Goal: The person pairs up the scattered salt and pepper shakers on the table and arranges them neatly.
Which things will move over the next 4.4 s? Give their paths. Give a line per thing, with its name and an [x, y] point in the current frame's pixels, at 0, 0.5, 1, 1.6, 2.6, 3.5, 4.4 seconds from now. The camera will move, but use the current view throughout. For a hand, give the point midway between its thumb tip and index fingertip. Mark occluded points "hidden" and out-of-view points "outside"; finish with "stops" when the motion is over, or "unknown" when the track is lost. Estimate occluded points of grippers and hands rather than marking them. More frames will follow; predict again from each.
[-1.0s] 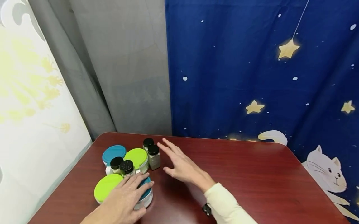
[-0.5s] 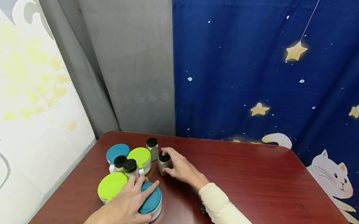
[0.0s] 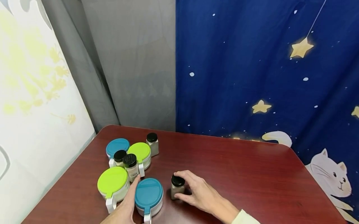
blue-lidded seasoning pot with handle: [149, 197] [154, 197] [167, 191] [198, 185] [234, 176] [253, 165] [253, 163]
square glass shaker with black cap: [178, 187] [176, 193] [189, 190] [219, 187] [254, 180] [270, 167] [272, 164]
left hand: [143, 196] [147, 198] [163, 194] [194, 188] [231, 180] [248, 169] [243, 162]
right hand: [172, 184] [171, 191] [185, 188] [215, 185] [249, 177] [265, 165] [272, 154]

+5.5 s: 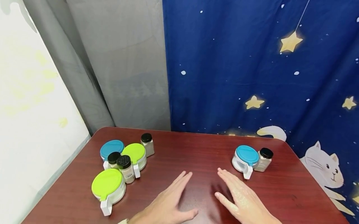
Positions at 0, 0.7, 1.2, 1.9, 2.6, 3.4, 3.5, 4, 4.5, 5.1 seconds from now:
large green-lidded seasoning pot with handle: [109, 187] [109, 187] [109, 186] [109, 189] [125, 190] [173, 188] [178, 190] [202, 192] [229, 196] [259, 198]
round labeled shaker with black cap: [126, 169] [126, 169] [124, 168] [130, 185] [146, 182] [194, 187] [200, 190] [224, 193] [251, 198] [280, 198]
left hand: [193, 190] [97, 182] [99, 183] [102, 193] [120, 192] [171, 192] [177, 194] [200, 196] [229, 202] [256, 202]
right hand: [214, 183] [159, 188] [118, 167] [122, 184] [141, 180] [190, 184] [196, 186] [220, 191] [248, 195] [277, 195]

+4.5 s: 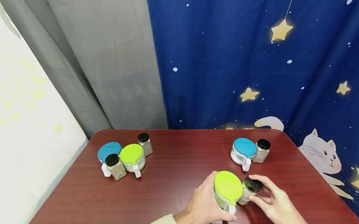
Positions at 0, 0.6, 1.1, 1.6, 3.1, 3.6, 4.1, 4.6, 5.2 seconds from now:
large green-lidded seasoning pot with handle: [227, 190] [257, 189] [263, 187] [260, 187] stops
round labeled shaker with black cap: [249, 190] [279, 189] [285, 186] stops
blue-lidded seasoning pot with handle: [109, 153] [109, 153] [109, 153] [109, 153] [109, 153] [104, 159] [100, 176] [100, 188] [105, 191]
square black-capped shaker of beige powder: [116, 167] [116, 167] [116, 167] [116, 167] [116, 167] [111, 165] [118, 175] [119, 183] [125, 185]
left hand: [227, 196] [254, 193] [258, 188] [238, 178] [101, 162] [102, 164] [96, 180] [95, 189] [100, 192]
right hand: [247, 188] [275, 186] [284, 183] [269, 168] [129, 171] [108, 172] [113, 176] [113, 183] [117, 184]

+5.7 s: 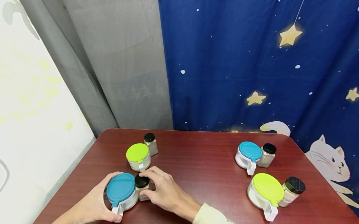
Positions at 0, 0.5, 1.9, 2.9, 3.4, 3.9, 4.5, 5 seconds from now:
blue-lidded seasoning pot with handle: [122, 191] [150, 190] [199, 156] [204, 151] stops
square black-capped shaker of beige powder: [143, 187] [171, 183] [216, 155] [220, 151] stops
left hand: [118, 193] [146, 192] [196, 158] [201, 153] [201, 150] [196, 154] [144, 139] [134, 157]
right hand: [135, 184] [164, 179] [211, 150] [215, 147] [220, 143] [209, 139] [181, 152] [148, 147]

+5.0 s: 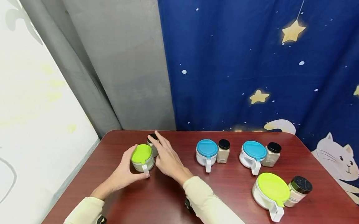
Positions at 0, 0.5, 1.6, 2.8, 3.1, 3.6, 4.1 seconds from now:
small green-lidded seasoning pot with handle: [143, 158] [143, 157] [143, 158] [148, 166] [157, 174] [185, 186] hidden
square glass shaker with black cap: [153, 144] [158, 149] [159, 154] [165, 164] [176, 172] [206, 185] hidden
left hand: [137, 158] [139, 160] [138, 161] [144, 170] [154, 178] [183, 189] unknown
right hand: [151, 147] [154, 147] [154, 151] [160, 161] [171, 169] [202, 183] unknown

